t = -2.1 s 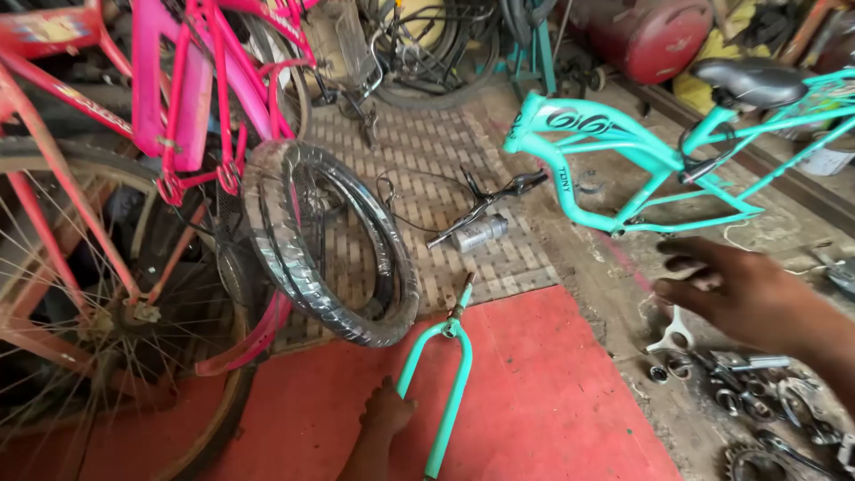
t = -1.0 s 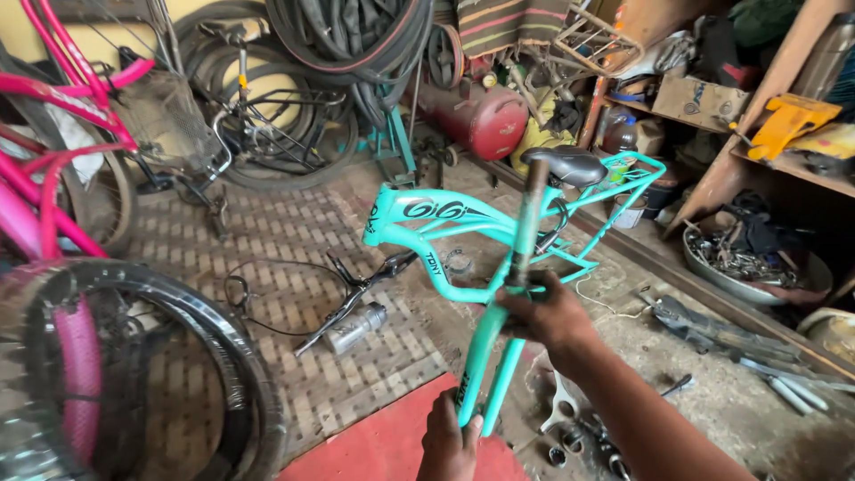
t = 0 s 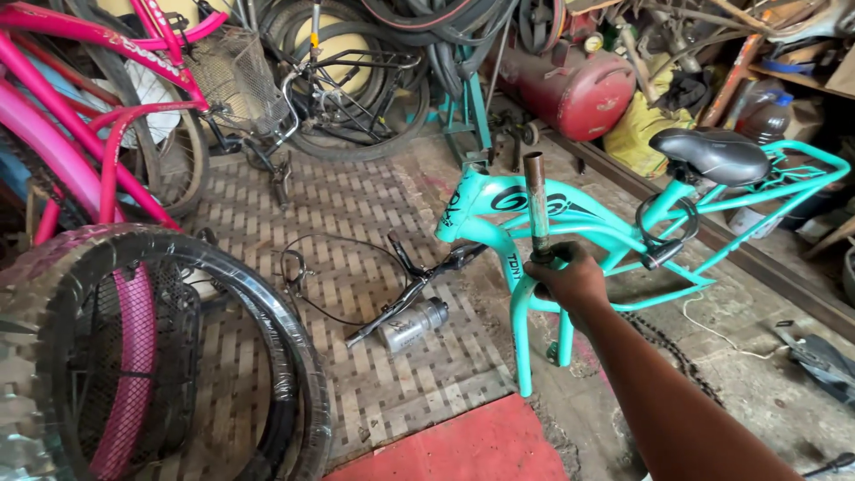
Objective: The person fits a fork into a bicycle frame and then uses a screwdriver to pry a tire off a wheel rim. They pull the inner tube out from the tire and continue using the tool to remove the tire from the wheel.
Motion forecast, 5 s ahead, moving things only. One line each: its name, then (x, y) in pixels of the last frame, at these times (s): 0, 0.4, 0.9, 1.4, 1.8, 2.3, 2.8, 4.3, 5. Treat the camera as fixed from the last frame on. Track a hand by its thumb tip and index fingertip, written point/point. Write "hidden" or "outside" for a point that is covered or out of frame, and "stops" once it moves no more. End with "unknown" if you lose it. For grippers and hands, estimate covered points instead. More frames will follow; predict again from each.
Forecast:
left hand: (508, 460)/(492, 429) (505, 471)/(489, 440) (494, 474)/(479, 445) outside/(480, 458) outside unknown
right hand: (526, 266)/(545, 257) (520, 265)/(540, 252) (517, 270)/(539, 253) (589, 288)/(625, 258) outside unknown

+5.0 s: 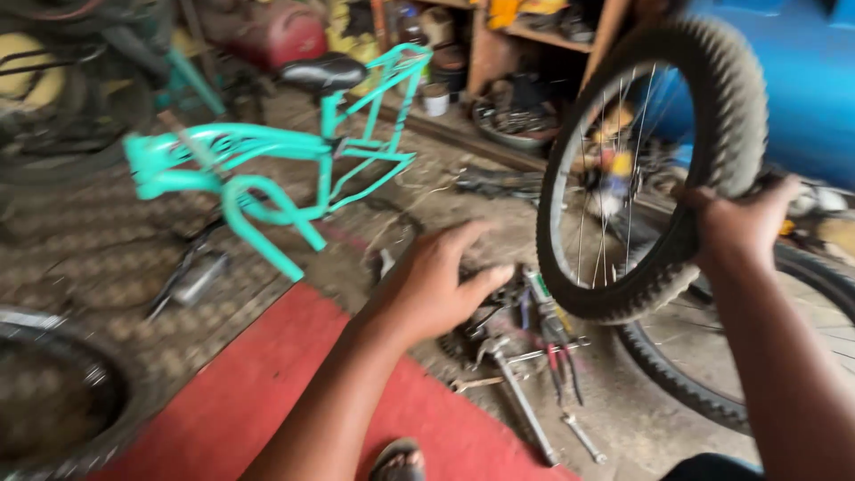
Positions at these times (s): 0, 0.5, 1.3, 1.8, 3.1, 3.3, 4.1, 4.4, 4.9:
bicycle wheel with dusty knobby tire: (641, 174) (379, 248) (192, 405) (327, 320) (386, 300) (387, 293) (378, 294) stops
left hand: (506, 270)/(491, 223) (432, 366)/(382, 242) (128, 397)/(39, 359) (268, 315)/(207, 255) (270, 332)/(240, 260) (270, 329)/(237, 255) stops
right hand: (679, 193)/(751, 171) (403, 214)/(468, 185) (262, 319)/(268, 277) (456, 262)/(463, 235) (280, 362)/(278, 368) (279, 363)/(275, 368) (285, 371)/(284, 363) (286, 369)/(284, 368) (283, 363)/(279, 368)

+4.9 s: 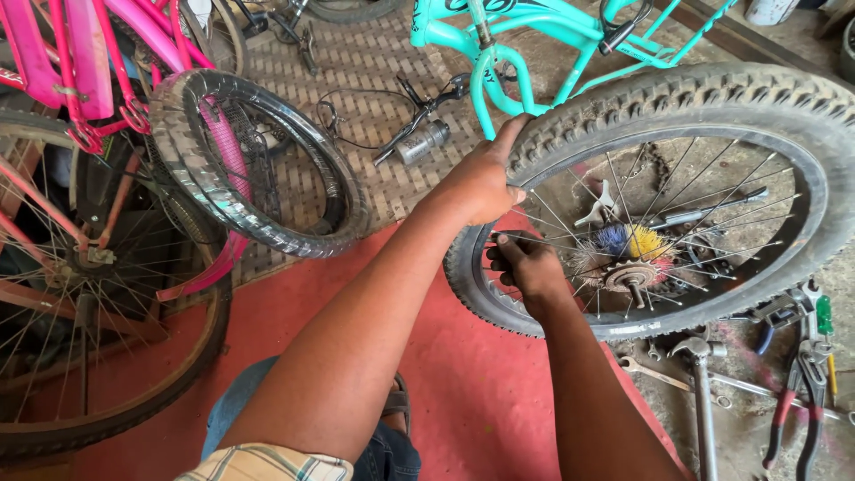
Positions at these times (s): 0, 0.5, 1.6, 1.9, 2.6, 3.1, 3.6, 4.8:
bicycle wheel with dusty knobby tire: (644, 210) (647, 212) (630, 222) (626, 228) (634, 224) (576, 219) (540, 212) (543, 194)
left hand: (522, 197)/(524, 108) (522, 197)/(524, 108) (510, 206)/(516, 122) (503, 221)/(514, 136) (616, 158)/(608, 107) (591, 170)/(587, 87) (511, 158)/(500, 82) (516, 150)/(507, 59)
right hand: (504, 239)/(496, 242) (505, 242)/(500, 245) (698, 120)/(681, 129) (675, 136)/(732, 46) (654, 168)/(701, 109) (673, 194)/(708, 119) (672, 223)/(706, 142) (612, 171)/(644, 91)

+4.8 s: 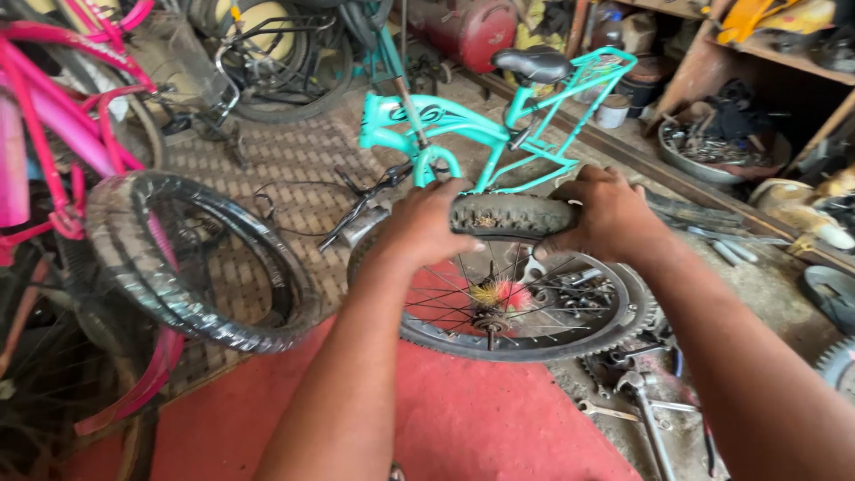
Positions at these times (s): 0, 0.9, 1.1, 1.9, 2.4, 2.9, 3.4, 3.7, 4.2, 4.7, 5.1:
bicycle wheel with dusty knobby tire: (500, 281) (509, 274) (489, 273) (499, 265) (492, 274) (483, 257) (550, 268) (514, 259) (511, 229) (536, 226) (532, 264)
left hand: (476, 249)/(458, 181) (493, 251)/(486, 192) (475, 240)/(466, 195) (470, 231)/(459, 184) (487, 245)/(482, 198) (477, 226)/(470, 173) (482, 260)/(474, 199) (433, 247)/(406, 210) (386, 254)/(361, 207) (431, 207)/(375, 144) (419, 248)/(404, 194)
right hand: (548, 259)/(556, 200) (562, 277)/(567, 211) (568, 271)/(581, 221) (571, 258)/(588, 219) (562, 268)/(574, 231) (680, 213)/(677, 222) (525, 352)/(528, 355) (478, 339)/(482, 344) (525, 283)/(513, 292) (518, 287)/(498, 293) (512, 322)/(505, 329)

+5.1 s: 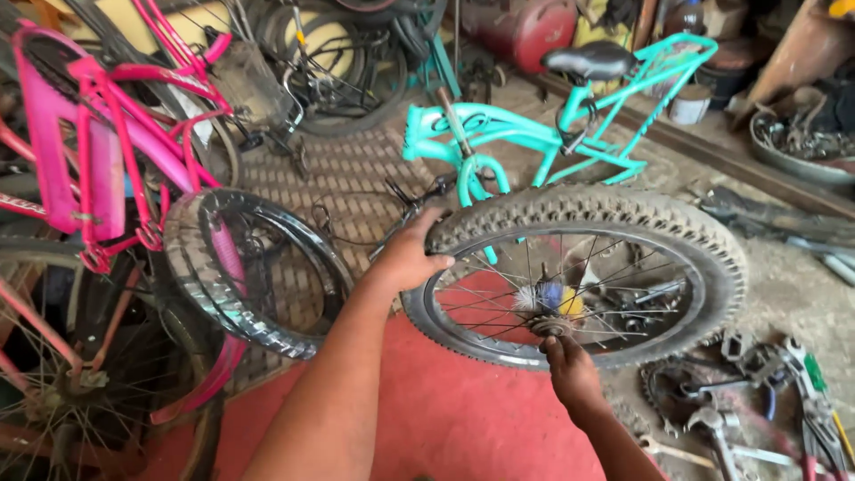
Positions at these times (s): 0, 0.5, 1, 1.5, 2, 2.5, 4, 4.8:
bicycle wheel with dusty knobby tire: (572, 278) (556, 265) (554, 267) (543, 267) (606, 280) (658, 271) (634, 264) (627, 247)
green-handled screwdriver: (820, 385) (820, 385) (820, 385) (820, 385) (820, 385) (820, 385) outside (781, 334)
left hand: (452, 261)/(437, 207) (435, 258)/(418, 225) (416, 279)/(393, 242) (430, 272)/(403, 228) (571, 260)/(550, 211) (629, 245)/(613, 194) (596, 242)/(575, 199) (587, 231)/(569, 187)
right hand: (553, 338)/(547, 346) (485, 287)/(476, 289) (433, 280)/(426, 286) (481, 293)/(482, 297) (758, 200)/(751, 220) outside (821, 354)/(830, 354) (771, 391)/(797, 390)

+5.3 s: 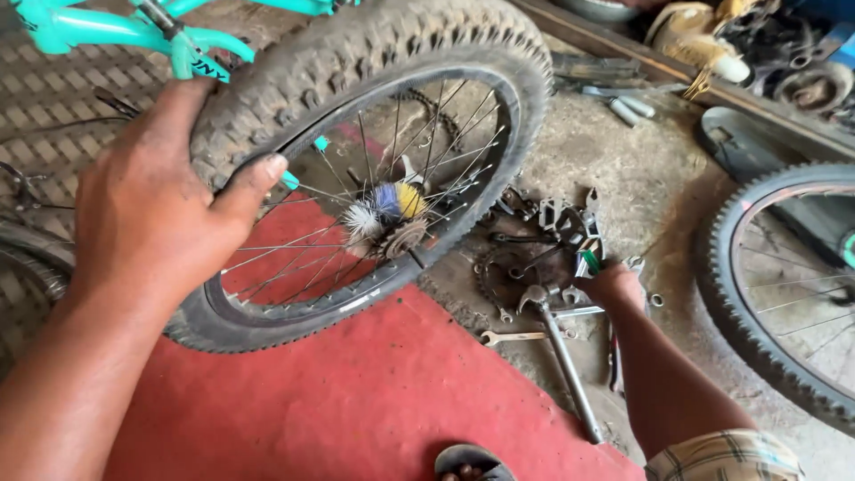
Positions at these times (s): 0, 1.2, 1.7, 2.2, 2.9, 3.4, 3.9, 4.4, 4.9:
bicycle wheel with dusty knobby tire: (363, 180) (269, 374) outside outside outside outside outside outside (25, 420)
green-handled screwdriver: (590, 263) (538, 20) hidden hidden hidden outside hidden hidden outside
silver open-ended wrench: (577, 278) (649, 281) (170, 244) (254, 368) hidden hidden hidden hidden (63, 338)
left hand: (277, 168)/(206, 78) (245, 353)/(168, 245) (52, 425)/(2, 303) outside outside outside outside outside outside
right hand: (572, 283)/(604, 275) (506, 93)/(523, 83) outside (54, 306)/(103, 223) (43, 345)/(4, 261) (19, 288)/(43, 271) outside (11, 420)/outside (100, 380)/(134, 350)

